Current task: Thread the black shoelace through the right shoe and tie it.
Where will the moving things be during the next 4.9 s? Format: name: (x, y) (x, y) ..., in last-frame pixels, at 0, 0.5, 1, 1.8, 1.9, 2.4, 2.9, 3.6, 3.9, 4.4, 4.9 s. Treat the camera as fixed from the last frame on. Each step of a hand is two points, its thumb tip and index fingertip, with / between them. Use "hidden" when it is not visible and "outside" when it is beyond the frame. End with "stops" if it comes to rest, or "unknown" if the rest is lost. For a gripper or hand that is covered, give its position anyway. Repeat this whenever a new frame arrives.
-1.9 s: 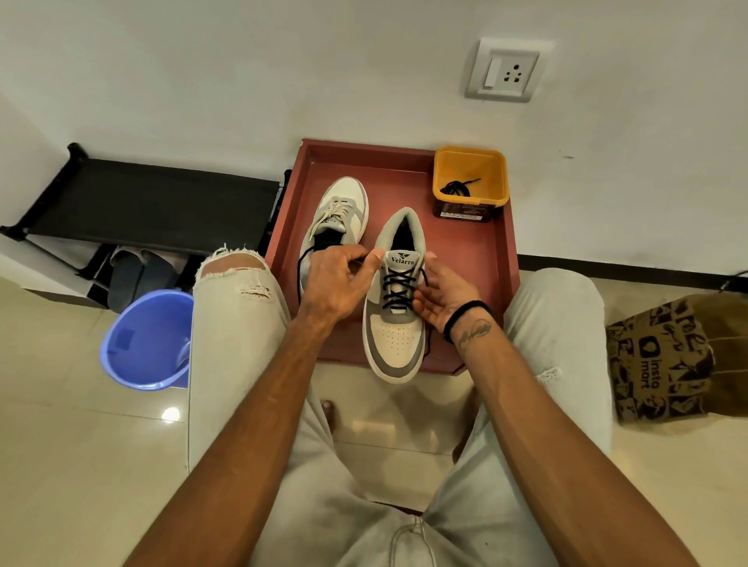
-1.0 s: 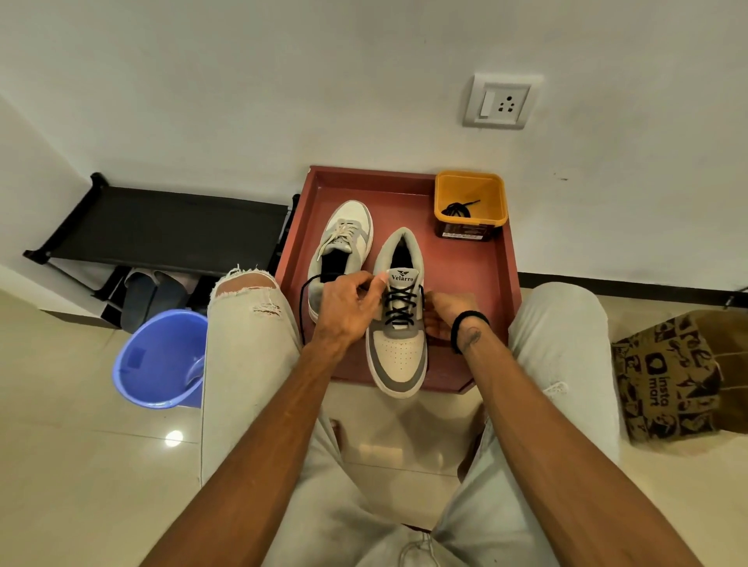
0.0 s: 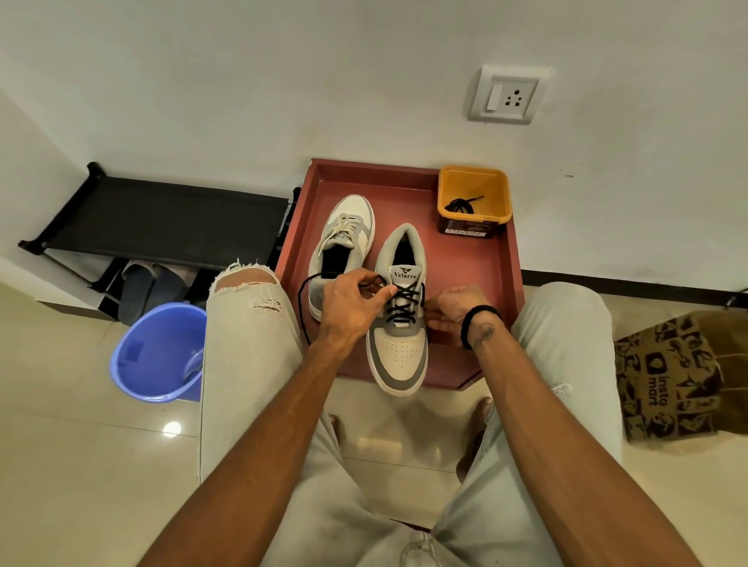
black shoelace: (402, 303) (405, 297) (406, 290) (411, 259) (413, 260) (408, 292) (405, 295) (402, 285) (403, 301) (401, 301) (404, 285)
left hand: (394, 286)/(378, 278) (343, 243)/(348, 227) (344, 111)/(345, 26) (447, 43)/(455, 39) (454, 56)/(460, 47) (404, 245)/(396, 283) (400, 272)/(412, 264) (265, 225)/(271, 222) (350, 271)/(362, 237) (346, 292)/(366, 274) (322, 250)/(328, 243)
right hand: (424, 307)/(428, 300) (458, 265)/(468, 260) (482, 135)/(490, 126) (434, 120)/(418, 123) (438, 113)/(413, 116) (425, 272)/(411, 268) (421, 276)/(416, 264) (494, 279)/(486, 273) (421, 291)/(432, 281) (416, 332)/(425, 317) (487, 284)/(483, 287)

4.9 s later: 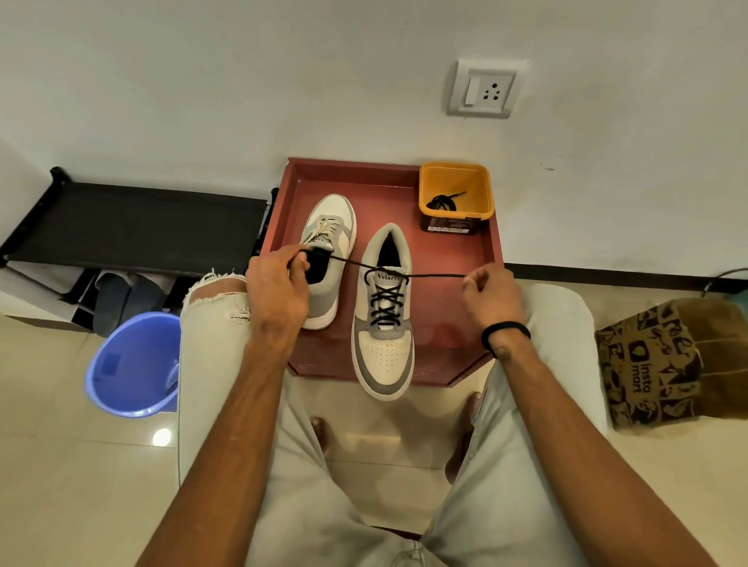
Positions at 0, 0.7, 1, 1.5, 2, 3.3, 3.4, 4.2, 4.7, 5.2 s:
left hand: (299, 254)/(305, 247) (365, 283)/(365, 272) (355, 280)/(353, 277) (337, 281)/(334, 281) (375, 291)/(378, 282) (384, 273)/(387, 265) (387, 277)/(386, 270) stops
right hand: (470, 283)/(466, 286) (426, 288)/(418, 289) (430, 290)/(428, 298) (444, 292)/(442, 296) (428, 291)/(427, 297) (398, 273)/(397, 274) (395, 277)/(391, 274) (405, 273)/(401, 270) (403, 268)/(400, 273) (401, 284)/(399, 273)

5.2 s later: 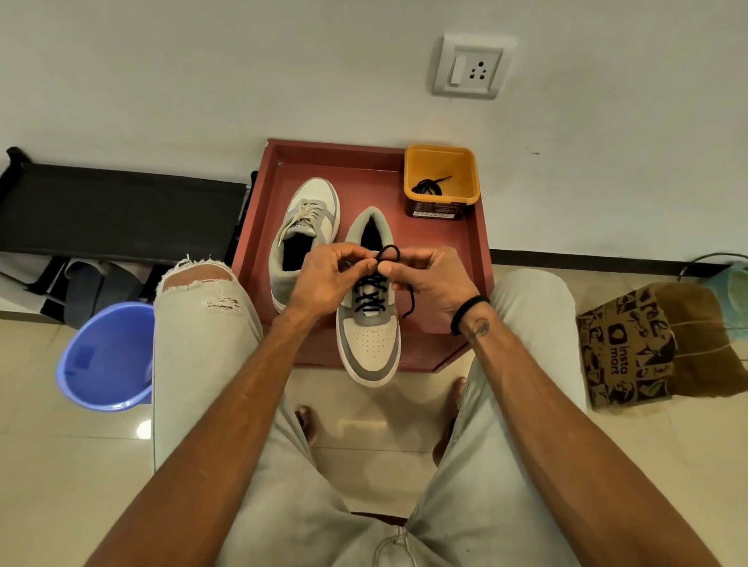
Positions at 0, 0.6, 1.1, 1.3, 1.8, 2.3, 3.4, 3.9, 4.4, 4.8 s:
left hand: (372, 263)/(373, 258) (373, 266)/(372, 263) (376, 270)/(378, 260) (366, 264)/(373, 253) (359, 253)/(369, 249) (361, 256)/(364, 249) (324, 249)/(325, 243) (321, 250)/(319, 245) (315, 249)/(316, 246) (324, 228)/(330, 228)
right hand: (385, 270)/(383, 259) (386, 263)/(392, 261) (384, 261)/(384, 256) (383, 264)/(379, 254) (380, 268)/(382, 264) (380, 268)/(392, 265) (396, 277)/(407, 278) (402, 272)/(410, 280) (402, 253)/(409, 262) (402, 241)/(403, 251)

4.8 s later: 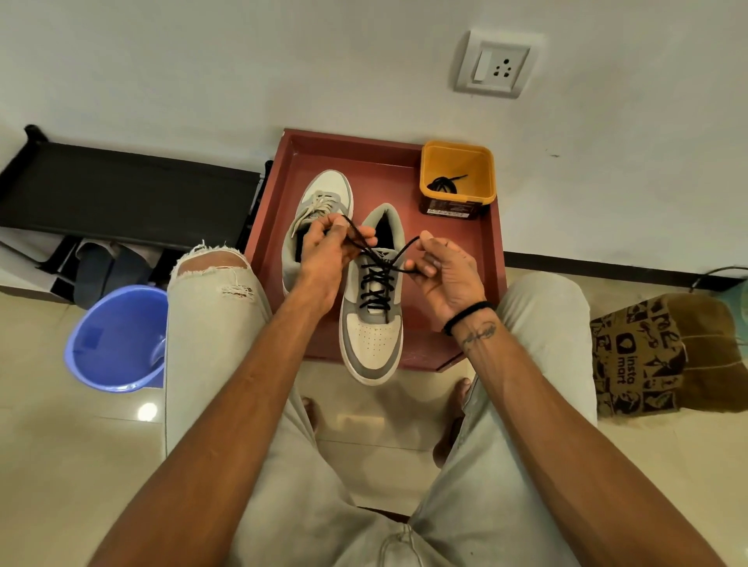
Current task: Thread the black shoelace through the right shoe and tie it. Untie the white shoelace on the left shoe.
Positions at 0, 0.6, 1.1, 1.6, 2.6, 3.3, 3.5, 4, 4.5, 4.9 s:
white and grey sneaker with black lace: (374, 295) (374, 295) (374, 295) (374, 295) (374, 281) (330, 228) (315, 219) (309, 219) (309, 219) (307, 213)
white and grey sneaker with white lace: (316, 233) (316, 233) (316, 233) (310, 232) (307, 235) (276, 198) (259, 184) (380, 212) (395, 265) (389, 280)
black shoelace: (379, 271) (377, 273) (378, 280) (375, 274) (376, 257) (329, 212) (312, 198) (302, 203) stops
white shoelace: (319, 206) (319, 206) (319, 206) (319, 206) (308, 203) (271, 165) (250, 147) (386, 183) (409, 239) (398, 248)
left hand: (340, 221)/(346, 222) (349, 223)/(353, 221) (346, 261)/(349, 269) (329, 247)/(329, 238) (320, 269)/(314, 252) (292, 248)/(283, 231) (284, 239)/(272, 221) (391, 274)/(388, 259) (363, 272)/(352, 257) (341, 294)/(330, 270)
right hand: (418, 239)/(419, 249) (417, 244)/(424, 252) (415, 241)/(420, 231) (381, 278)/(382, 246) (361, 306)/(404, 244) (314, 254)/(343, 228) (311, 256)/(328, 215) (380, 237)/(381, 248) (426, 282)/(425, 292) (414, 288)/(415, 296)

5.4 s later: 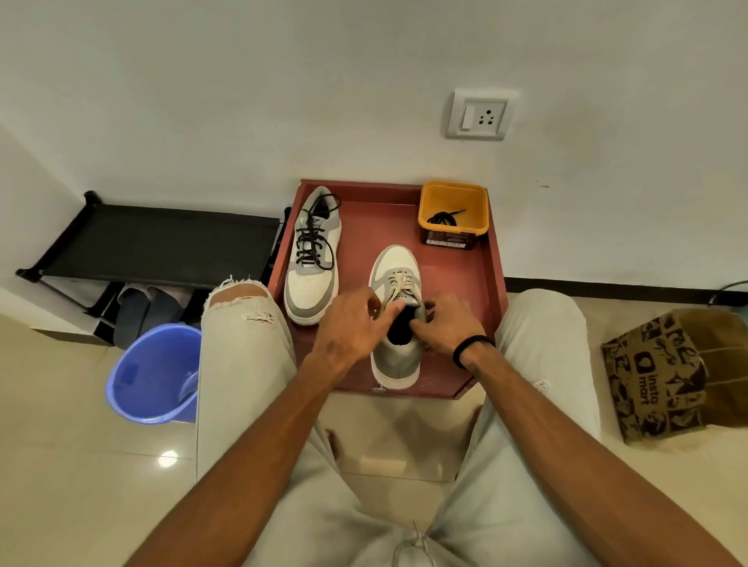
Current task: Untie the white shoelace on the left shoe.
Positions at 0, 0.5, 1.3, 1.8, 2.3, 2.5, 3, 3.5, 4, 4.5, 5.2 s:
left hand: (398, 303)/(375, 309) (390, 299)/(386, 308) (401, 298)/(398, 292) (400, 297)/(398, 292) (403, 288)/(398, 295) (405, 296)/(398, 295) (405, 300)/(401, 298) (404, 282)/(398, 287) (403, 282)/(398, 287) (389, 287)/(388, 274) (400, 285)/(395, 291)
right hand: (413, 324)/(416, 320) (401, 308)/(398, 283) (406, 265)/(409, 261) (443, 242)/(444, 235) (404, 291)/(409, 283) (408, 292)/(406, 266) (409, 288)/(414, 262) (403, 289)/(408, 266) (403, 292)/(406, 272) (405, 291)/(405, 274) (404, 288)/(409, 267)

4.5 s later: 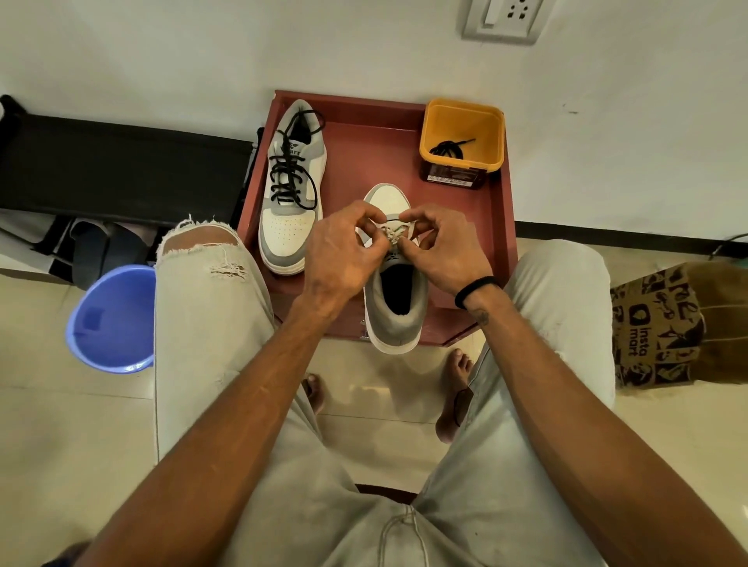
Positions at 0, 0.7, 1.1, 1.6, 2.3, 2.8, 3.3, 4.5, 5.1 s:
left hand: (382, 233)/(382, 218) (396, 231)/(390, 238) (366, 197)/(376, 208) (387, 233)/(385, 236) (316, 192)/(306, 194) (398, 237)/(376, 231) (381, 242)/(373, 244) (402, 244)/(396, 230) (358, 211)/(346, 206)
right hand: (401, 238)/(402, 218) (400, 234)/(407, 209) (403, 234)/(410, 210) (415, 229)/(419, 211) (471, 204)/(482, 186) (402, 237)/(413, 226) (415, 241)/(419, 241) stops

